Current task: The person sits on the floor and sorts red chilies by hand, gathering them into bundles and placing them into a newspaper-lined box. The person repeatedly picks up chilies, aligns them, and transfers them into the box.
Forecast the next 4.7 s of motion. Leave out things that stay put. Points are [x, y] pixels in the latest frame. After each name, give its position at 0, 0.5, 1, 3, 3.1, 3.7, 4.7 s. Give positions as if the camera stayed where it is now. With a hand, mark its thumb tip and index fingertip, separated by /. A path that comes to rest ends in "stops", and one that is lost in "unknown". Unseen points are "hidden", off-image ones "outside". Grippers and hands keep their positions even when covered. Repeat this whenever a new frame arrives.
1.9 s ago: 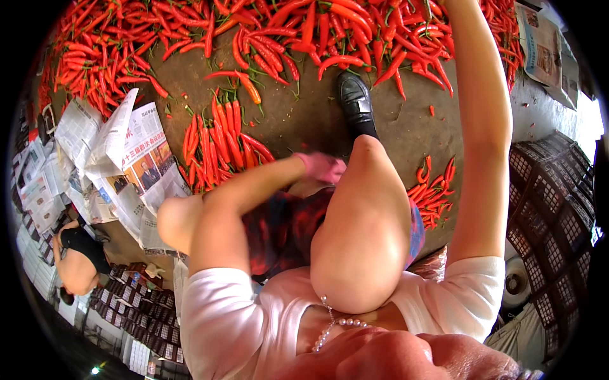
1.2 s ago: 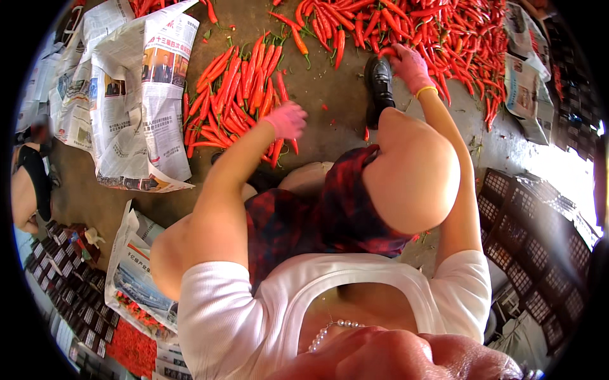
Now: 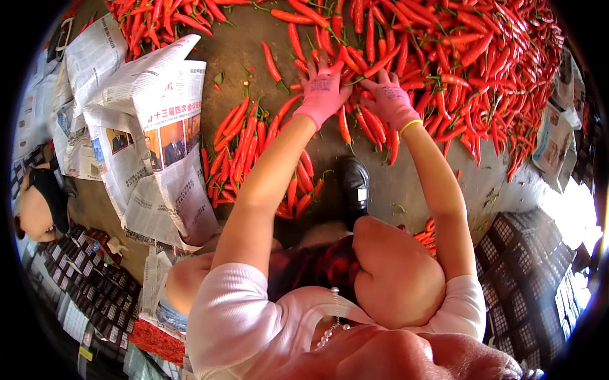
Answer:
bunch of red chilies: hidden hidden hidden [352, 27] [359, 37] [362, 86] [374, 111]
small handful of red chilies: hidden hidden hidden hidden hidden [228, 67] [309, 177]
left hand: [348, 84]/[336, 63] [298, 36]/[295, 15] [290, 63]/[288, 51] [289, 161]/[293, 155] [291, 159]/[294, 153] [244, 69]/[230, 60] [305, 180]/[308, 169]
right hand: [363, 100]/[360, 79] [358, 55]/[357, 31] [371, 97]/[366, 81] [347, 36]/[352, 28] [350, 30]/[354, 22] [359, 101]/[361, 85] [373, 101]/[373, 88]

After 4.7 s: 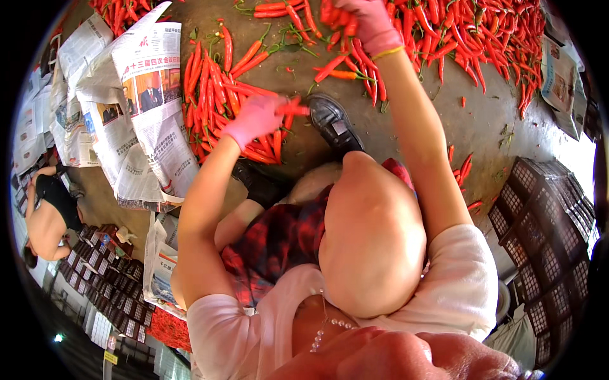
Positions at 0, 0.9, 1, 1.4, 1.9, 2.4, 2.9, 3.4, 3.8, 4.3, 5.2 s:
bunch of red chilies: [338, 17] [338, 118] [339, 115] [323, 70] [343, 68] [297, 31] [358, 56] [318, 56] [309, 44] [296, 10] [301, 40]
small handful of red chilies: [290, 108] [268, 112] [301, 127] [290, 71] [253, 56] [248, 58] [315, 66] hidden hidden hidden hidden
left hand: [286, 111]/[289, 102] [257, 114]/[258, 107] [286, 123]/[289, 118] [285, 83]/[285, 81] [262, 49]/[250, 41] [261, 60]/[259, 48] [298, 59]/[308, 51] [318, 63]/[315, 53] [302, 40]/[303, 40] [291, 14]/[291, 8] [299, 45]/[301, 38]
right hand: [333, 6]/outside [347, 126]/[341, 108] [349, 125]/[342, 108] [334, 75]/[332, 67] [346, 74]/[340, 59] [312, 30]/[304, 17] [353, 55]/[352, 41] [317, 57]/[313, 45] [312, 43]/[310, 38] [298, 15]/[295, 9] [306, 45]/[303, 34]

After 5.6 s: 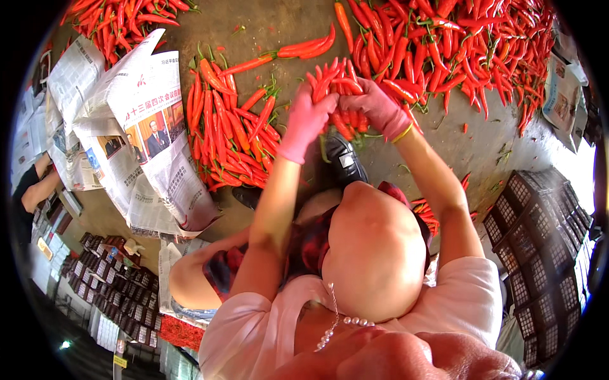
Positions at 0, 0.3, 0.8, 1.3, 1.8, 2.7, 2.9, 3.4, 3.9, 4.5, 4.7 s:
bunch of red chilies: [340, 95] [322, 58] [309, 37] [296, 37] [329, 55] [352, 103] [354, 115] [286, 71] [362, 136] [381, 111] [366, 109]
left hand: [336, 94]/[332, 84] [321, 53]/[307, 42] [308, 25]/[310, 24] [281, 22]/[280, 9] [319, 50]/[317, 37] [362, 111]/[355, 98] [357, 104]/[349, 91] [266, 65]/[280, 52] [357, 127]/[359, 122] [372, 100]/[381, 91] [364, 103]/[361, 83]
right hand: [344, 99]/[335, 87] [321, 57]/[318, 51] [317, 33]/[313, 23] [304, 36]/[287, 14] [328, 51]/[327, 42] [358, 112]/[347, 94] [365, 114]/[353, 100] [279, 63]/[286, 56] [364, 133]/[360, 122] [379, 110]/[380, 91] [369, 111]/[371, 80]

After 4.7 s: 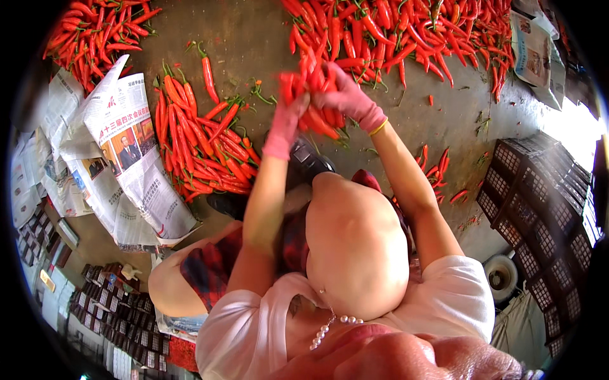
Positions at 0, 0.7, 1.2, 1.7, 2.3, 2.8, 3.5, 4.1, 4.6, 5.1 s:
bunch of red chilies: [312, 95] [307, 111] [286, 121] [311, 99] [278, 95] [284, 86] [106, 174] [139, 114] [130, 111] [133, 123]
left hand: [305, 88]/[305, 72] [290, 116]/[301, 108] [282, 116]/[282, 104] [322, 87]/[314, 72] [264, 92]/[273, 80] [270, 85]/[279, 75] [83, 176]/[94, 160] [121, 115]/[124, 105] [141, 114]/[116, 110] [154, 153]/[154, 154]
right hand: [315, 96]/[314, 67] [300, 116]/[300, 90] [289, 124]/[284, 96] [326, 96]/[305, 83] [279, 96]/[277, 69] [289, 97]/[286, 68] [95, 176]/[101, 151] [94, 101]/[88, 71] [105, 108]/[108, 75] [104, 109]/[103, 81]

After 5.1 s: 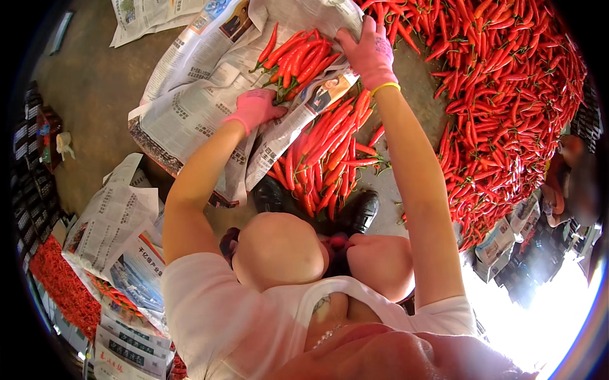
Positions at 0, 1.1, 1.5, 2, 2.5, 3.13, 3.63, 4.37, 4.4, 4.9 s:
bunch of red chilies: [300, 60] [291, 52] [316, 54] [316, 54] hidden hidden hidden hidden hidden hidden
bunch of red chilies: hidden hidden hidden hidden hidden [431, 157] [409, 164] [402, 201] [405, 202] [388, 199]
left hand: [284, 106]/[271, 100] [274, 49]/[261, 40] [229, 83]/[227, 66] [347, 145]/[352, 130] [376, 136]/[379, 128] [395, 124]/[401, 113] [383, 131]/[396, 124] [410, 174]/[416, 163] [408, 172]/[413, 162] [384, 150]/[380, 140]
right hand: [339, 33]/[365, 22] [336, 29]/[361, 17] [426, 137]/[444, 132] [422, 168]/[425, 163] [420, 138]/[425, 132] [428, 156]/[431, 149] [402, 170]/[407, 159] [396, 204]/[400, 199] [399, 204]/[403, 200] [392, 206]/[395, 201]

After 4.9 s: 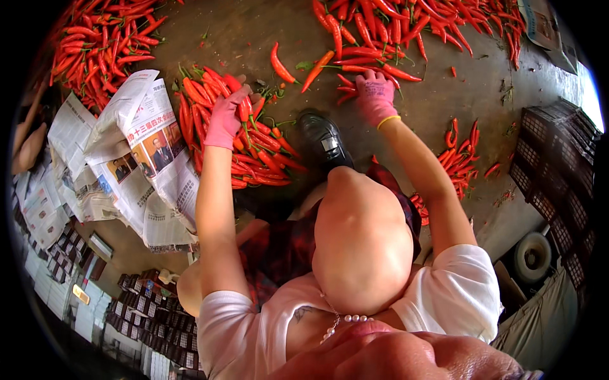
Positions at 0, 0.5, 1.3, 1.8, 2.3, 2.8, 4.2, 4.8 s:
bunch of red chilies: [349, 89] [341, 78] [381, 89] [374, 84] [360, 121] [355, 101] [367, 106] [348, 92]
small handful of red chilies: [243, 103] [266, 54] [285, 92] [286, 117] hidden hidden hidden hidden
left hand: [248, 87]/[247, 79] [273, 65]/[261, 61] [298, 90]/[295, 85] [298, 109]/[292, 100] [354, 120]/[348, 112] [364, 102]/[362, 89] [366, 107]/[368, 101] [351, 95]/[350, 89]
right hand: [361, 90]/[359, 82] [348, 87]/[348, 76] [392, 97]/[395, 78] [375, 89]/[377, 73] [372, 123]/[369, 112] [369, 104]/[363, 92] [372, 108]/[367, 99] [357, 97]/[353, 86]

